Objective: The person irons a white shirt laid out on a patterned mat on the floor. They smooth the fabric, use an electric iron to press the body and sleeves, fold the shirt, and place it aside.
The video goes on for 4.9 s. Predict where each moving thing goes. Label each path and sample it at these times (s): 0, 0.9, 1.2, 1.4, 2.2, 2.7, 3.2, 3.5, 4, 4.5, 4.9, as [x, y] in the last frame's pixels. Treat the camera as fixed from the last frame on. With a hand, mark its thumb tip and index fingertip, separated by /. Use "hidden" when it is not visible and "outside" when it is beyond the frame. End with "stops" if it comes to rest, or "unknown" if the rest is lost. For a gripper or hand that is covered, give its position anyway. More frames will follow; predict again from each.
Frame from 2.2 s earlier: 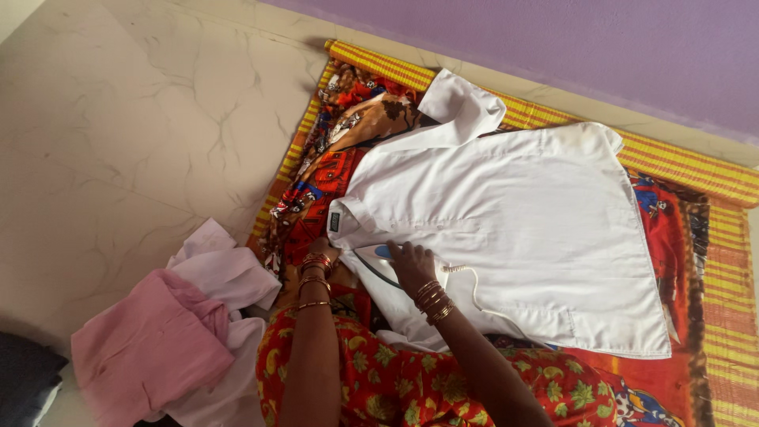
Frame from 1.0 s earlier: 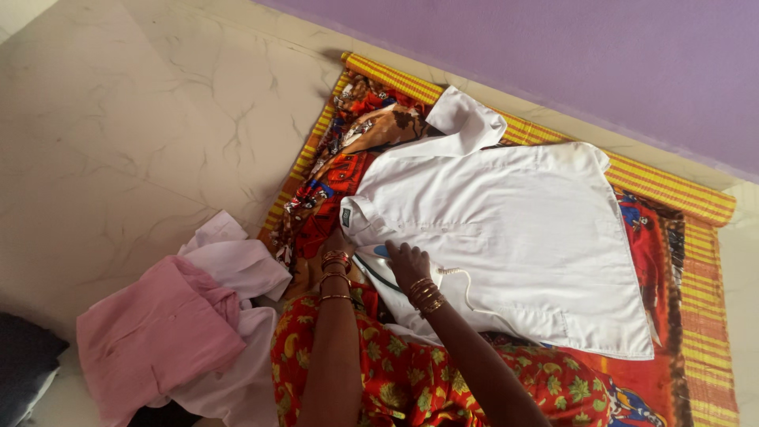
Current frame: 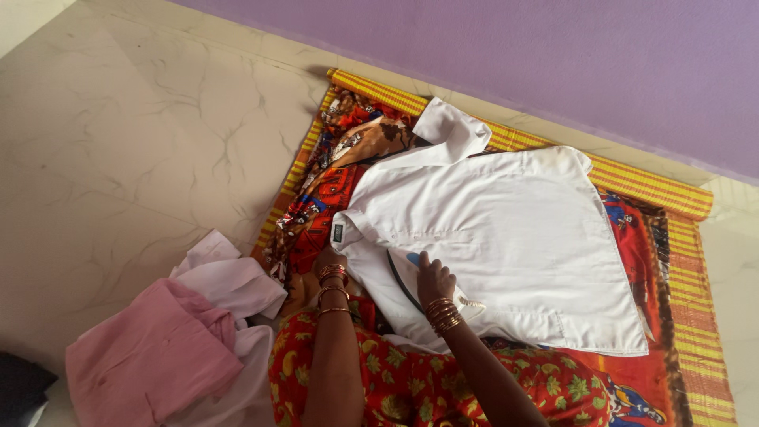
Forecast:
white and blue electric iron: [419, 276] [453, 275] [471, 277] [477, 276] [515, 291] [539, 289] [571, 296] [585, 301] [606, 317] [616, 304] [628, 328]
left hand: [339, 255]/[335, 250] [336, 258]/[333, 256] [336, 261]/[333, 260] [336, 263]/[331, 260] [411, 278]/[394, 255] stops
right hand: [419, 273]/[426, 253] [456, 270]/[460, 253] [476, 272]/[479, 257] [484, 272]/[486, 256] [519, 283]/[527, 270] [544, 283]/[555, 271] [580, 288]/[590, 281] [596, 291]/[604, 286] [612, 308]/[624, 305] [621, 291]/[642, 287] [636, 313]/[654, 314]

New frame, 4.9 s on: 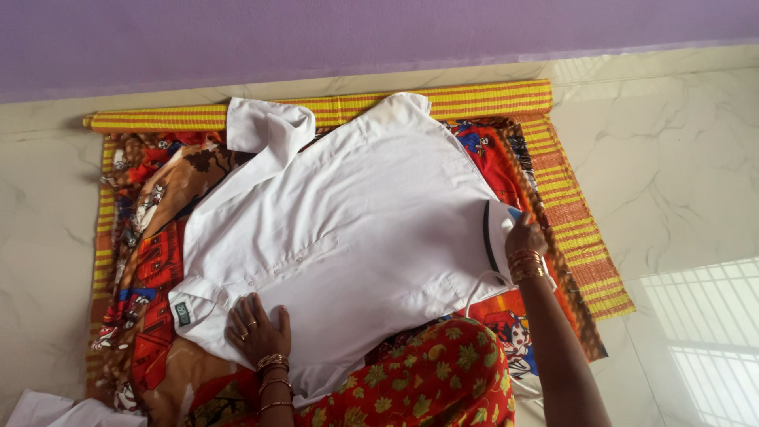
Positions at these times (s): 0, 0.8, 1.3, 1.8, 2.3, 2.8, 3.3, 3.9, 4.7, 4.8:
white and blue electric iron: [510, 240] [499, 213] [495, 196] [519, 230] [539, 255] [556, 277] [579, 286] [572, 276] [554, 280] [554, 280]
left hand: [281, 309]/[252, 294] [280, 314]/[251, 298] [279, 315]/[252, 299] [275, 315]/[247, 300] [279, 310]/[248, 296] [284, 308]/[256, 292] [292, 335]/[279, 311] [304, 373]/[282, 377] [266, 361]/[253, 338] [259, 356]/[247, 332]
right hand: [512, 223]/[527, 216] [503, 199]/[515, 183] [500, 183]/[512, 172] [518, 215]/[536, 204] [539, 244]/[556, 232] [559, 271]/[577, 260] [578, 276]/[601, 266] [550, 264]/[570, 239] [497, 287]/[496, 266] [497, 280]/[497, 265]

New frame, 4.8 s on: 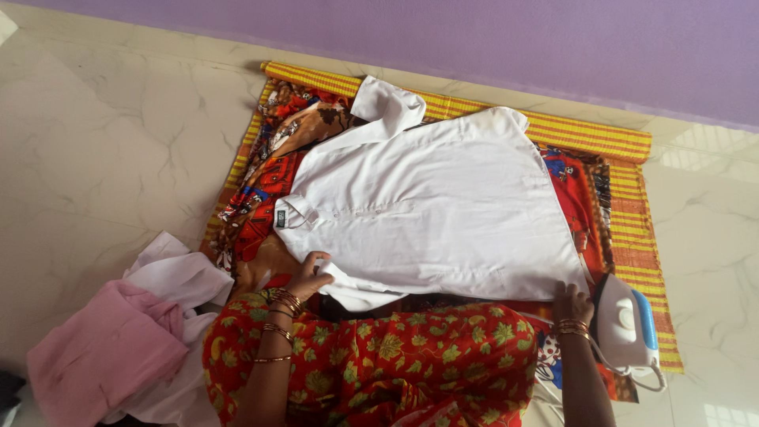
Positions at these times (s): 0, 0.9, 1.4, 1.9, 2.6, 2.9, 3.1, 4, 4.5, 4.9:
white long-sleeved shirt: [429, 211] [422, 201] [421, 193] [414, 189] [418, 191] [416, 192] [415, 192] [416, 197] [416, 209] [422, 208]
left hand: [334, 277]/[330, 257] [308, 223]/[309, 224] [320, 226]/[315, 233] [335, 240]/[333, 244] [358, 273]/[359, 267] [353, 267]/[354, 265] [351, 262]/[345, 256] [345, 259]/[340, 260] [373, 240]/[374, 229] [376, 241]/[377, 230]
right hand: [557, 295]/[561, 282] [541, 222]/[540, 211] [413, 265]/[416, 261] [423, 222]/[423, 212] [518, 208]/[512, 205] [541, 227]/[537, 225] [540, 241]/[536, 238] [533, 246]/[532, 247] [529, 263]/[531, 244] [533, 253]/[534, 243]

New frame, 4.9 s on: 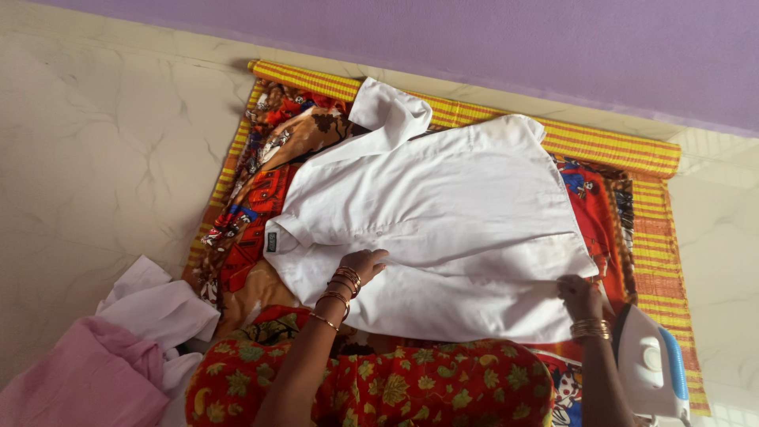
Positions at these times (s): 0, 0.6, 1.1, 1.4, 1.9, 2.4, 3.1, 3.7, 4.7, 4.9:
white and blue electric iron: [650, 361] [650, 361] [650, 361] [650, 361] [650, 361] [643, 351] [508, 281] [400, 287] [392, 295] [396, 277]
white long-sleeved shirt: [432, 229] [430, 222] stops
left hand: [383, 267]/[384, 254] [377, 257]/[364, 258] [373, 261]/[364, 260] [371, 257]/[361, 258] [348, 295]/[335, 295] [334, 301]/[324, 288] [338, 289]/[332, 288] stops
right hand: [554, 283]/[555, 272] [546, 236]/[543, 230] [529, 234]/[530, 228] [528, 229]/[525, 221] [549, 264]/[575, 249] [650, 342]/[683, 338] [511, 279]/[519, 258] [400, 288]/[399, 267] [385, 293]/[392, 270] [389, 272]/[400, 254]

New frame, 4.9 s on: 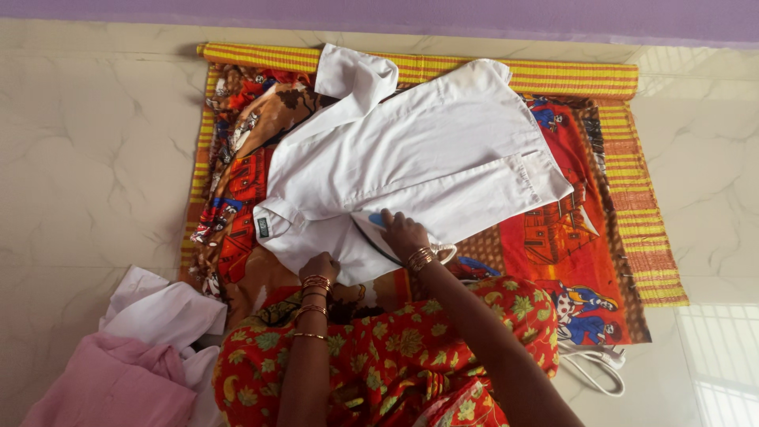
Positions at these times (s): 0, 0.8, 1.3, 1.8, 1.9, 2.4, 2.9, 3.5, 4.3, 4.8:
white and blue electric iron: [388, 235] [395, 229] [413, 214] [450, 203] [458, 200] [485, 194] [515, 193] [537, 190] [571, 199] [607, 249]
left hand: [336, 261]/[330, 263] [372, 230]/[363, 209] [377, 238]/[363, 213] [377, 239]/[363, 214] [376, 239]/[363, 214] [376, 238]/[363, 214] [375, 238]/[363, 214] [374, 241]/[363, 217] stops
right hand: [379, 231]/[387, 213] [384, 226]/[399, 212] [403, 209]/[418, 197] [441, 194]/[459, 186] [448, 190]/[465, 184] [477, 184]/[494, 180] [509, 182]/[525, 179] [530, 179]/[548, 177] [567, 190]/[586, 182] [606, 235]/[622, 236]

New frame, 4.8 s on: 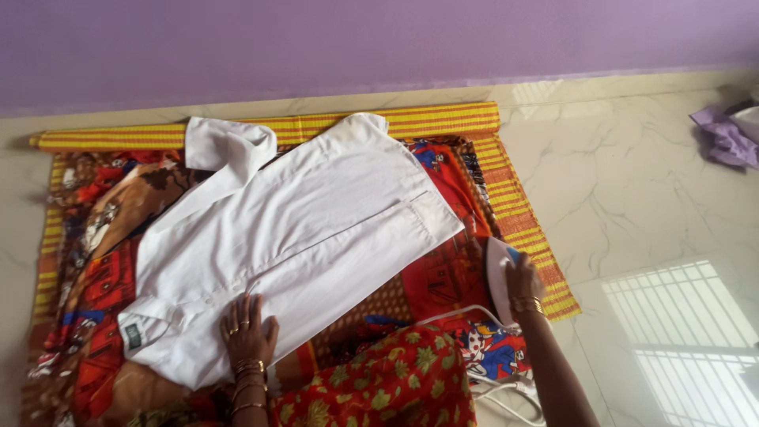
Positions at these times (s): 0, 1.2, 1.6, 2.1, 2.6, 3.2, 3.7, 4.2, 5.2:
white and blue electric iron: [509, 275] [523, 288] stops
white long-sleeved shirt: [291, 247] [313, 237] [312, 237] [317, 246] [315, 256] [304, 242] [325, 273] [332, 276] [343, 294]
red patterned blanket: [276, 268] [276, 268] [276, 268] [276, 268] [276, 268] [276, 268] [276, 268] [276, 268] [272, 236]
left hand: [273, 318]/[257, 294] [268, 352]/[274, 315] [266, 347]/[275, 314] [269, 348]/[269, 318] [268, 348]/[263, 321] [230, 323]/[234, 314] [261, 375]/[263, 365] [237, 308]/[230, 299] [130, 176]/[116, 175]
right hand: [506, 261]/[521, 258] [446, 220]/[453, 230] [432, 226]/[440, 230] [444, 239]/[455, 240] [439, 259]/[453, 254] [434, 209]/[437, 202] [455, 278]/[460, 283] [441, 236]/[448, 241] [381, 116]/[383, 113]

